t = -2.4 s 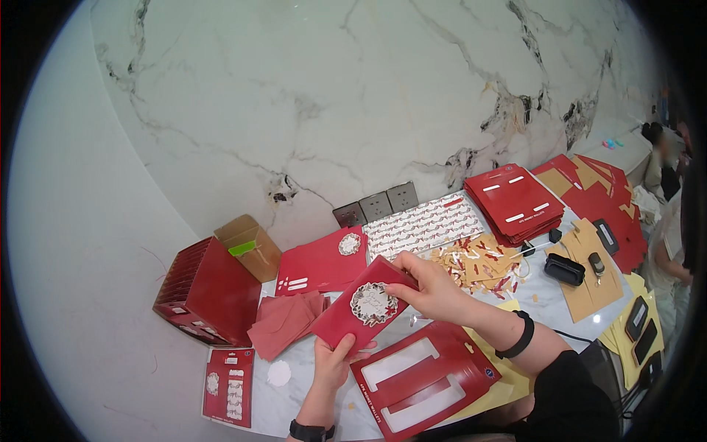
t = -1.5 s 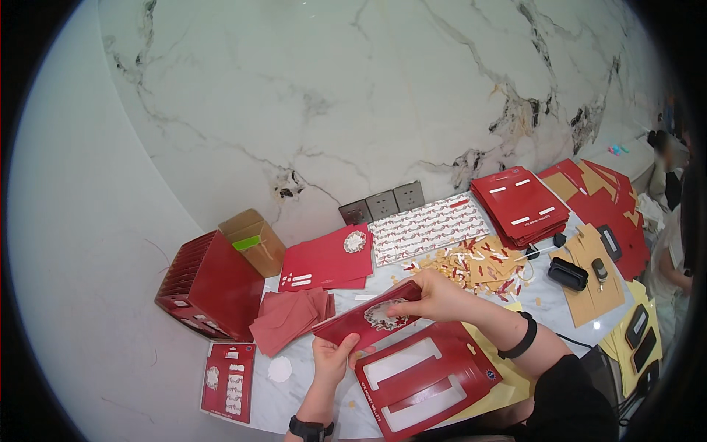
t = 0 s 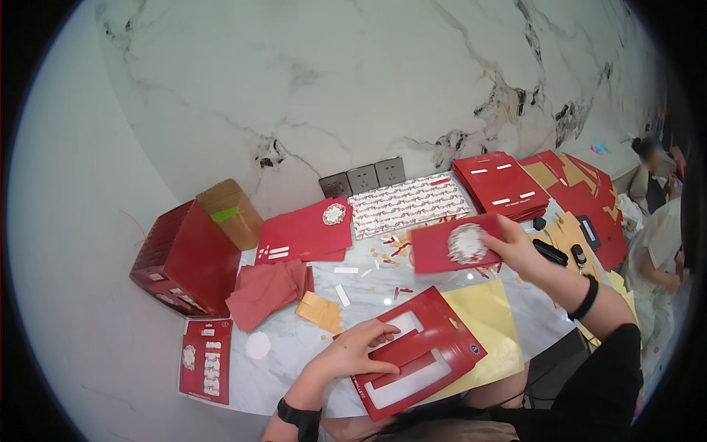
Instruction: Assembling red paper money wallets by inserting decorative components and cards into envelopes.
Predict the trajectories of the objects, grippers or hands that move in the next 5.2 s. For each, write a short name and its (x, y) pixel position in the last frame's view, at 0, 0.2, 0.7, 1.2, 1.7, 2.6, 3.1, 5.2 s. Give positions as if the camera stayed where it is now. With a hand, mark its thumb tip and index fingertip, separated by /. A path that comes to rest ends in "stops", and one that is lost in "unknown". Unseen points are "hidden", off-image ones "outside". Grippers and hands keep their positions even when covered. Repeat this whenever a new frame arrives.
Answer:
red wreath card bundled with envelope: (456, 244) (486, 271) (477, 289) (464, 303) (453, 308) (407, 325) (405, 310) (400, 315)
red windowed packaging sleeve: (412, 352) (410, 352) (418, 341) (416, 340) (424, 344) (423, 346) (417, 334) (409, 334)
left hand: (399, 367)/(397, 334) (403, 371)/(401, 341) (409, 353)/(402, 328) (411, 354)/(404, 330) (410, 361)/(411, 335) (408, 364)/(411, 339) (375, 323)/(360, 292) (388, 349)/(395, 314)
right hand: (482, 237)/(478, 219) (513, 274)/(511, 259) (504, 294)/(499, 287) (490, 307)/(486, 299) (479, 298)/(473, 292) (441, 320)/(432, 316) (446, 306)/(435, 303) (425, 339)/(413, 327)

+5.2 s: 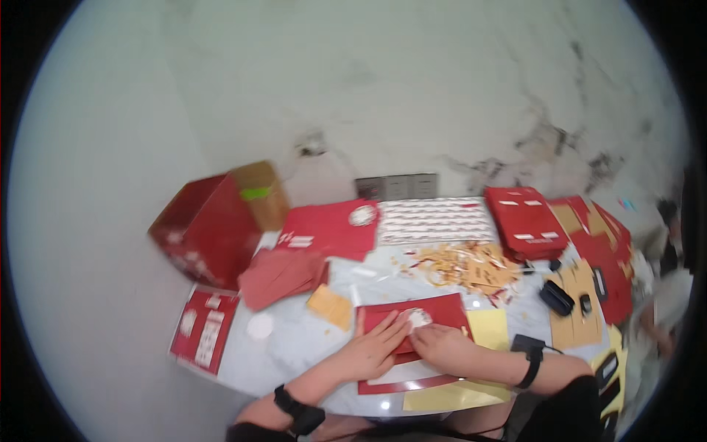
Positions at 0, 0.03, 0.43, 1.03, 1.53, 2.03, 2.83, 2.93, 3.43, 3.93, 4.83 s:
left hand: (388, 357)/(402, 324) (391, 356)/(406, 323) (400, 352)/(414, 323) (400, 346)/(402, 315) (403, 347)/(404, 316) unknown
right hand: (426, 354)/(416, 340) (427, 353)/(418, 338) (429, 350)/(420, 334) (422, 355)/(417, 340) (418, 358)/(417, 319) (415, 365)/(415, 322) (417, 356)/(423, 308) (415, 354)/(418, 307) unknown

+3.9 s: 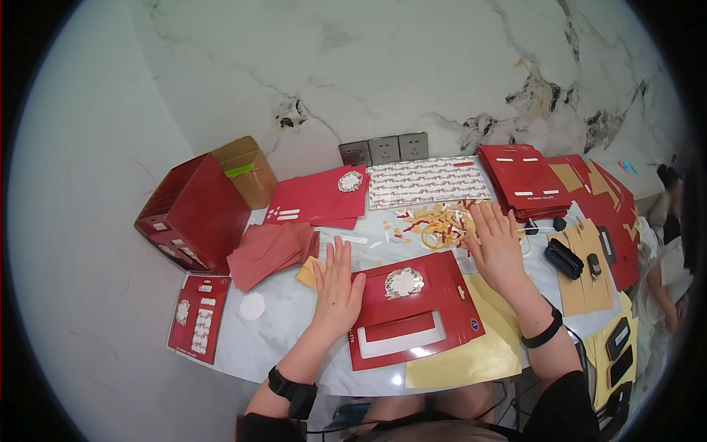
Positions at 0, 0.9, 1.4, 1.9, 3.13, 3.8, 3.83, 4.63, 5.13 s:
white card with red bow pattern: (428, 182) (428, 182) (424, 182) (429, 125) (338, 250) (324, 257) (325, 259) (378, 305) (372, 306)
white card with red bow pattern: hidden hidden hidden (424, 184) (428, 135) (420, 203) (424, 197) (415, 212) (415, 212)
left hand: (361, 276)/(342, 243) (333, 266)/(308, 242) (339, 270)/(320, 246) (348, 268)/(326, 238) (301, 263)/(316, 247) (294, 259)/(314, 246) (293, 258)/(314, 245) (337, 281)/(349, 263) (340, 278)/(346, 254)
right hand: (467, 244)/(476, 210) (506, 208)/(523, 190) (454, 202)/(455, 196) (477, 139)/(479, 134) (462, 141)/(462, 134) (472, 183)/(472, 181) (474, 181)/(474, 176) (416, 264)/(393, 247) (438, 277)/(400, 279)

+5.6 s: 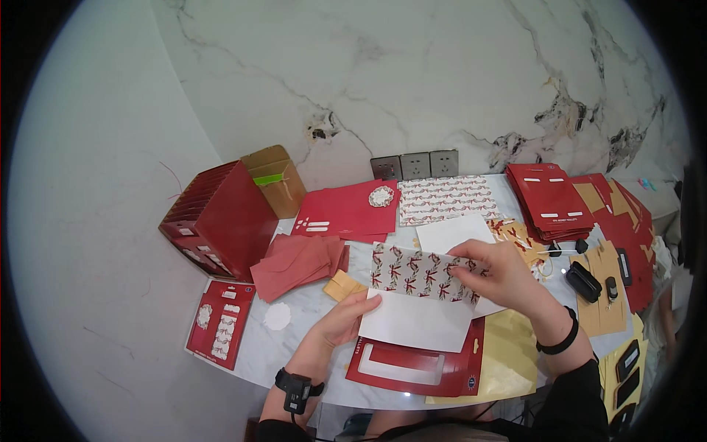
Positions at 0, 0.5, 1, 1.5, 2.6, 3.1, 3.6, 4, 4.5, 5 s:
white card with red bow pattern: (420, 296) (408, 314) (402, 299) (406, 292) (435, 241) (426, 277) (434, 275) (438, 273) stops
pinkish-red envelope: hidden hidden hidden hidden hidden hidden hidden (305, 254) (294, 257) (266, 240)
pile of pinkish-red envelopes: (297, 263) (297, 263) (297, 263) (297, 263) (297, 263) (309, 258) (317, 258) (322, 258) (316, 260) (305, 272)
left hand: (377, 300)/(391, 290) (377, 300)/(391, 291) (362, 293)/(382, 280) (366, 297)/(384, 274) (316, 261)/(332, 243) (298, 288)/(292, 266) (302, 264)/(279, 252) (318, 274)/(312, 263) (310, 274)/(305, 268) (272, 263)/(270, 263)
right hand: (455, 276)/(451, 263) (452, 310)/(439, 291) (434, 332)/(419, 308) (448, 283)/(440, 267) (454, 252)/(448, 237) (459, 282)/(438, 277) (463, 281)/(445, 276) (466, 276)/(449, 270) (469, 280)/(454, 270) (471, 280)/(456, 268)

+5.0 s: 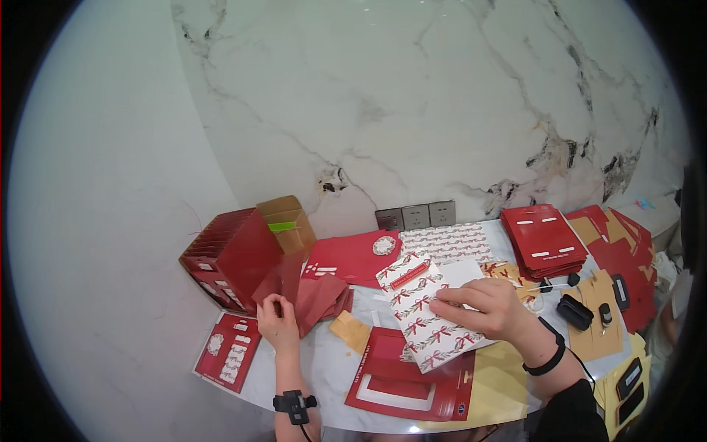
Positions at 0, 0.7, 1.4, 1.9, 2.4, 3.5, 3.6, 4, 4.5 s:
white card with red bow pattern: (426, 308) (400, 305) (397, 327) (395, 329) (400, 314) (363, 291) (372, 300) (450, 376) (414, 359)
white card with red bow pattern: (462, 274) (462, 274) (462, 274) (462, 274) (462, 274) (464, 273) (468, 253) (503, 288) (469, 283)
pinkish-red envelope: (281, 281) (405, 365) (400, 292) (382, 302) (399, 287) (348, 292) (343, 293) (442, 351) (416, 344)
left hand: (286, 301)/(284, 301) (385, 306)/(379, 291) (399, 330)/(359, 279) (398, 326)/(358, 271) (391, 327)/(368, 282) (362, 303)/(360, 286) (372, 316)/(371, 295) (406, 347)/(432, 336) (389, 340)/(406, 330)
right hand: (455, 315)/(440, 304) (434, 327)/(409, 308) (419, 328)/(427, 318) (415, 342)/(421, 325) (419, 331)/(419, 322) (451, 306)/(453, 299) (479, 262)/(479, 257) (473, 306)/(465, 299) (456, 305)/(452, 263)

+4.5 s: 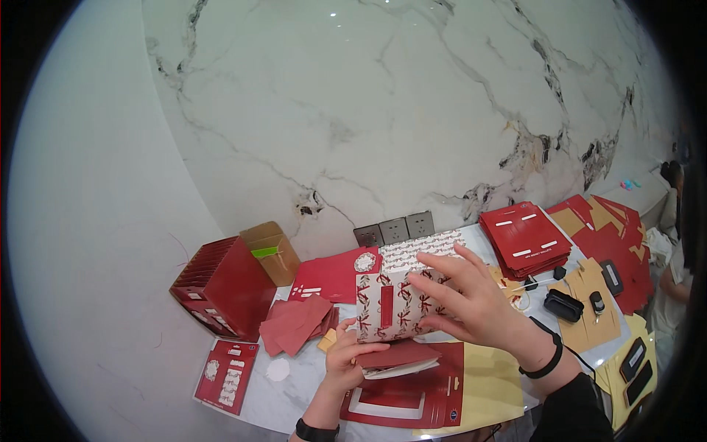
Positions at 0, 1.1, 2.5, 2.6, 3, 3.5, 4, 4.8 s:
white card with red bow pattern: (398, 370) (373, 356) (413, 342) (412, 346) (421, 369) (435, 379) (407, 384) (358, 353)
white card with red bow pattern: (402, 305) (393, 300) (389, 289) (385, 285) (381, 303) (387, 285) (399, 274) (399, 291)
pinkish-red envelope: (398, 356) (372, 345) (403, 321) (405, 325) (413, 360) (428, 361) (407, 362) (384, 374)
left hand: (371, 355)/(386, 343) (380, 362)/(383, 351) (405, 363)/(405, 345) (404, 361)/(403, 343) (405, 369)/(412, 353) (399, 368)/(413, 355) (390, 357)/(399, 348) (357, 355)/(358, 338)
right hand: (428, 317)/(416, 278) (435, 287)/(426, 272) (438, 281)/(443, 261) (436, 284)/(441, 261) (402, 333)/(418, 287) (402, 348)/(391, 304) (421, 303)/(418, 283) (427, 288)/(419, 280)

